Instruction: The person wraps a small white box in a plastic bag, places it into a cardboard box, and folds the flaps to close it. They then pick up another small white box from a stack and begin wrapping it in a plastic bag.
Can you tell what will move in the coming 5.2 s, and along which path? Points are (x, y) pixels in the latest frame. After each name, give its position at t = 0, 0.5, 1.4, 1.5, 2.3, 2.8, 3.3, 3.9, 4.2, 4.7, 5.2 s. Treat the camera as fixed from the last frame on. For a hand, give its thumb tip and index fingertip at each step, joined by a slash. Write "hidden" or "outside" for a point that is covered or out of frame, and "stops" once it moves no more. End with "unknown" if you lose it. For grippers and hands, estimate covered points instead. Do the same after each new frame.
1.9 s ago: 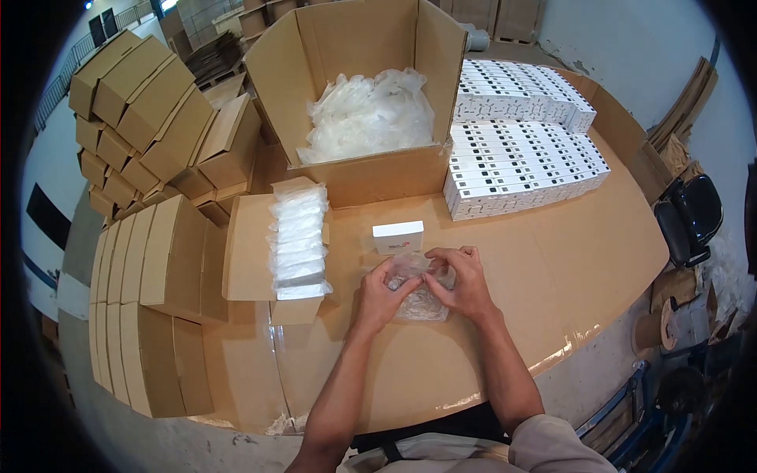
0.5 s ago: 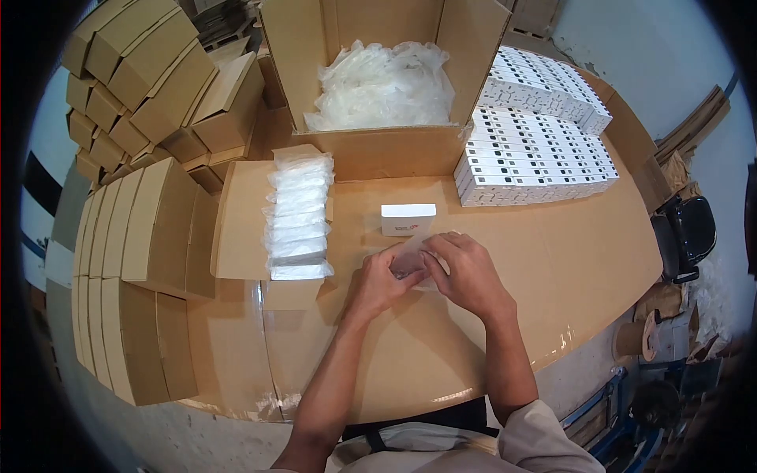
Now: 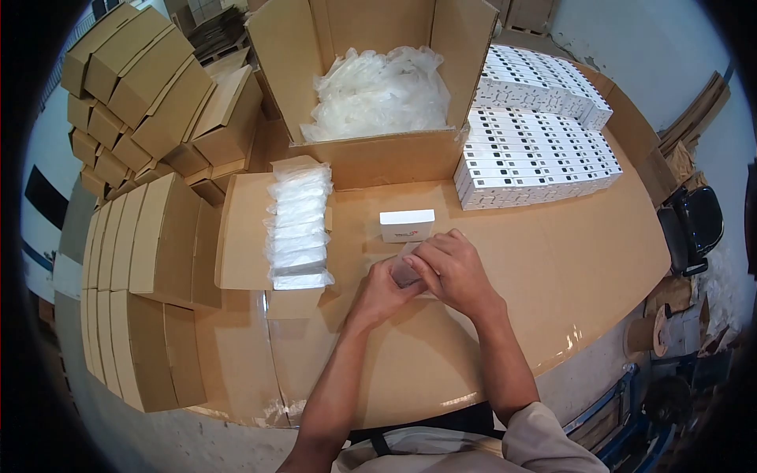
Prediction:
small white box: (407, 225) (407, 225) (407, 224) (407, 224) (429, 202) (436, 206) (426, 230) (423, 240) (418, 243) (412, 248) (402, 244)
left hand: (428, 286)/(417, 269) (424, 282)/(416, 266) (408, 292)/(396, 272) (409, 293)/(397, 272) (411, 290)/(400, 275) (413, 290)/(400, 274) (409, 292)/(398, 272) (413, 290)/(402, 271) (413, 290)/(400, 270) (401, 270)/(398, 260) (391, 263)/(391, 253)
right hand: (411, 263)/(419, 259) (420, 255)/(434, 261) (427, 234)/(426, 211) (424, 235)/(421, 214) (449, 219)/(457, 199) (458, 226)/(469, 215) (452, 231)/(459, 219) (448, 234)/(453, 221) (440, 237)/(445, 225) (434, 237)/(438, 230) (421, 269)/(424, 220)

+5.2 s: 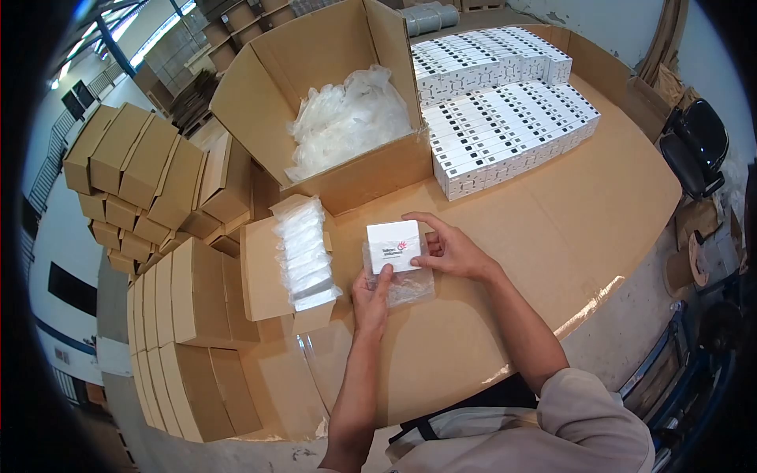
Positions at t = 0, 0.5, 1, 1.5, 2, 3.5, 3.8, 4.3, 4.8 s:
small white box: (394, 246) (396, 249) (399, 259) (406, 272) (405, 274) (411, 257) stops
clear plastic bag: (400, 274) (403, 273) (404, 272) (404, 270) (401, 271) (406, 253) stops
left hand: (388, 265)/(389, 257) (390, 266)/(390, 258) (390, 265)/(391, 260) (388, 266)/(391, 264) (379, 266)/(384, 261) (392, 245)/(386, 250) stops
right hand: (415, 263)/(407, 220) (416, 253)/(406, 222) (415, 248)/(406, 233) (416, 249)/(413, 249) (409, 249)/(405, 245) (419, 242)/(435, 242) (421, 239)/(438, 239) (424, 234)/(436, 235) (425, 258)/(412, 250)

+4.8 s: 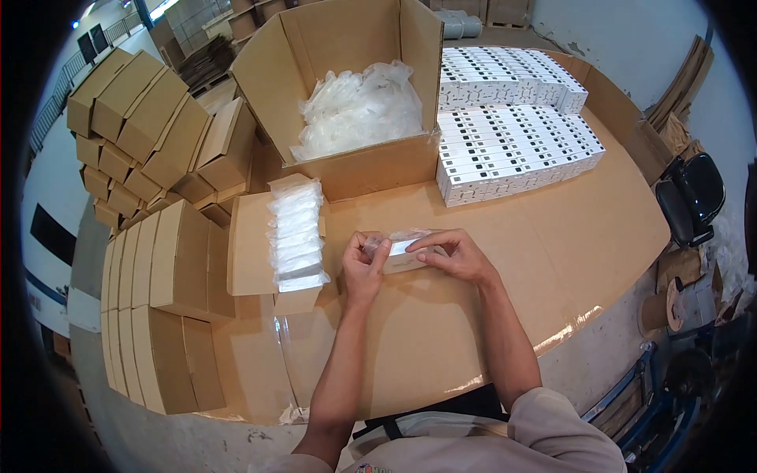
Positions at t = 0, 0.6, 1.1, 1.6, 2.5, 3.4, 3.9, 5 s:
small white box: (405, 254) (405, 254) (405, 254) (406, 246) (406, 248) (408, 243) (359, 238) (286, 263)
clear plastic bag: (399, 250) (399, 251) (399, 250) (403, 245) (404, 248) (405, 244) (356, 237) (283, 262)
left hand: (387, 241)/(379, 245) (386, 241)/(379, 243) (386, 241)/(373, 233) (396, 252)/(395, 240) (397, 251)/(386, 236) (396, 283)/(365, 251) (391, 367)/(373, 336) (379, 367)/(370, 344)
right hand: (418, 258)/(407, 249) (416, 255)/(408, 240) (415, 255)/(412, 245) (417, 247)/(415, 237) (418, 251)/(413, 235) (425, 243)/(421, 231) (388, 245)/(390, 227) (325, 266)/(295, 253)

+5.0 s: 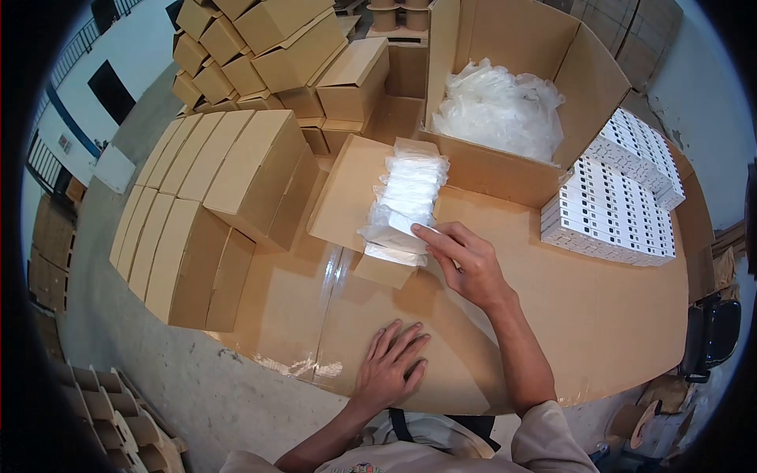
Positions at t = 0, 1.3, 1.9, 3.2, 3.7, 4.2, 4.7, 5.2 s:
small white box: (399, 232) (390, 236) (387, 241) (388, 274) (425, 299) (431, 305) hidden hidden
clear plastic bag: (395, 229) (387, 233) (386, 240) (388, 273) (425, 298) (431, 304) hidden hidden
cardboard box with wrapped packs: (384, 210) (384, 210) (384, 210) (406, 239) (468, 291) (473, 295) (477, 299) (473, 316)
left hand: (423, 364)/(427, 339) (423, 363)/(426, 339) (424, 363)/(427, 339) (409, 288)/(375, 259) (415, 322)/(409, 261) (423, 325)/(400, 257) (429, 332)/(417, 282) (432, 337)/(420, 293)
right hand: (435, 253)/(417, 227) (414, 263)/(390, 233) (402, 274)/(392, 239) (496, 335)/(502, 312) (493, 349)/(536, 309) (494, 339)/(535, 321) (497, 341)/(528, 329) (501, 339)/(520, 328)

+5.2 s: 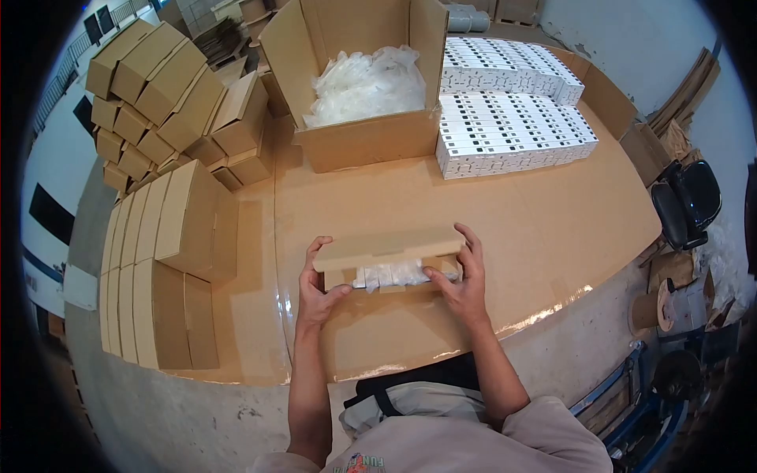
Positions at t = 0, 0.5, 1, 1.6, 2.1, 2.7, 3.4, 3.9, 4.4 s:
left hand: (356, 288)/(333, 255) (353, 291)/(335, 263) (348, 295)/(338, 285) unknown
right hand: (426, 269)/(439, 253) (402, 300)/(407, 286) (408, 296)/(411, 289) (448, 278)/(454, 269) (444, 278)/(446, 275) (427, 290)/(429, 284) (405, 292)/(407, 282) (440, 285)/(441, 278) (438, 282)/(440, 280)

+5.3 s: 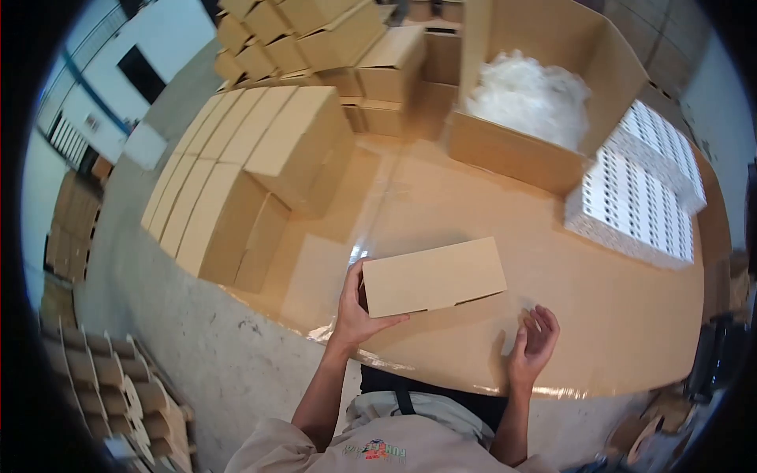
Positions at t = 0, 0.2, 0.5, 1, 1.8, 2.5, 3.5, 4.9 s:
cardboard box with wrapped packs: (433, 278) (376, 267) (315, 271) (275, 269) (273, 252) stops
left hand: (410, 319)/(374, 258) (368, 314)/(320, 271) (328, 316)/(271, 300) (288, 309)/(238, 311) (284, 290)/(239, 292) (286, 309)/(239, 311) unknown

